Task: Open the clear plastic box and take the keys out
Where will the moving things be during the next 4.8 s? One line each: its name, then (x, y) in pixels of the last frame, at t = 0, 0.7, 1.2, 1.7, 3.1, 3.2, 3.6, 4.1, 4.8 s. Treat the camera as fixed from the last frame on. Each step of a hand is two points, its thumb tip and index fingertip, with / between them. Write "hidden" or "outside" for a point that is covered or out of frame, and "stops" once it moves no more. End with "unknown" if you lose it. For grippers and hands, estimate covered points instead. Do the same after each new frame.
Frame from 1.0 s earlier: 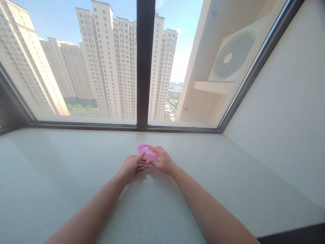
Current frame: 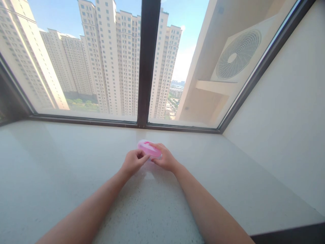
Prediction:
clear plastic box with pink handle: (150, 151) (151, 153) (153, 156) (152, 158) stops
pink oval tray: (150, 150) (152, 150) (153, 154) (153, 156) (154, 152) (153, 151) (151, 151) (148, 150) (135, 143)
left hand: (150, 155)/(144, 162) (144, 152)/(137, 142) (145, 155)/(144, 144) (146, 158)/(145, 148) (145, 154)/(143, 144) (144, 153)/(143, 143) (142, 151)/(142, 143) (140, 147)/(141, 142) (125, 138)/(125, 136)
right hand: (151, 160)/(149, 143) (155, 153)/(158, 140) (169, 141)/(162, 151) (165, 147)/(164, 150) (163, 148)/(163, 146) stops

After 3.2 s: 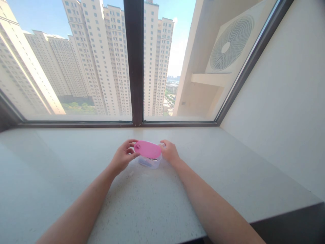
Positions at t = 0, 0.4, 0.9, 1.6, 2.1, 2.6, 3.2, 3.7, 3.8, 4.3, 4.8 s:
pink oval tray: (148, 150) (146, 149) (143, 149) (129, 143) (106, 149) (108, 151) (111, 158) (107, 160) stops
left hand: (140, 153)/(139, 142) (138, 150)/(138, 142) (136, 147)/(136, 142) (120, 139)/(119, 137) (98, 145)/(98, 141) (117, 148)/(108, 143) (123, 160)/(115, 154) (139, 168)/(138, 143) (139, 170)/(138, 142) (140, 166)/(139, 141) (141, 166)/(140, 141)
right hand: (160, 145)/(160, 143) (160, 145)/(159, 143) (160, 145)/(159, 143) (160, 145)/(160, 142) (160, 146)/(160, 142) (158, 146)/(159, 149) (157, 153)/(157, 152) (157, 151)/(156, 148) (157, 150)/(155, 148) (157, 150)/(155, 146) (159, 148)/(158, 142)

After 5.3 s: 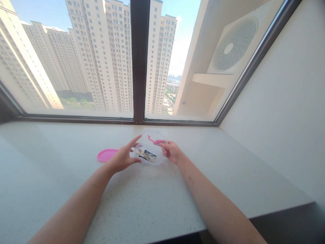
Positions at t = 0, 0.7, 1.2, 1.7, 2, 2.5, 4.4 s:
clear plastic box with pink handle: (149, 152) (148, 152) (149, 152) (138, 144) (139, 141) (140, 145) hidden
bunch of keys: (147, 155) (148, 156) (147, 156) (137, 150) (138, 145) (141, 150) (126, 147)
left hand: (141, 159)/(141, 136) (142, 161)/(145, 146) (139, 146)/(143, 147) (128, 139)/(131, 137) (129, 140)/(132, 136) (131, 138)/(139, 144) unknown
right hand: (159, 145)/(156, 143) (159, 144)/(156, 143) (160, 141)/(156, 141) (161, 140)/(156, 142) (155, 152)/(150, 140) (155, 150)/(151, 139) (155, 148)/(153, 143)

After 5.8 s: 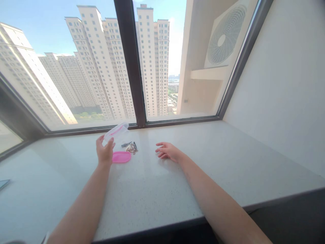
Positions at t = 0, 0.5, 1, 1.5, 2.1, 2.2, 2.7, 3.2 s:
clear plastic box with pink handle: (117, 136) (126, 139) (143, 147) (141, 142) (147, 143) (147, 142) (152, 138) (145, 135)
left hand: (113, 138)/(106, 135) (119, 138)/(121, 141) (133, 141)/(133, 147) (126, 142)/(136, 142) (143, 151)/(141, 145) (143, 151)/(141, 145) (140, 151)/(135, 139) (138, 152)/(125, 143)
right hand: (158, 150)/(156, 146) (155, 151)/(155, 143) (149, 161)/(151, 136) (150, 157)/(154, 134) (152, 154)/(157, 136) (152, 154)/(157, 135) (156, 145)/(160, 133) (148, 141)/(150, 129)

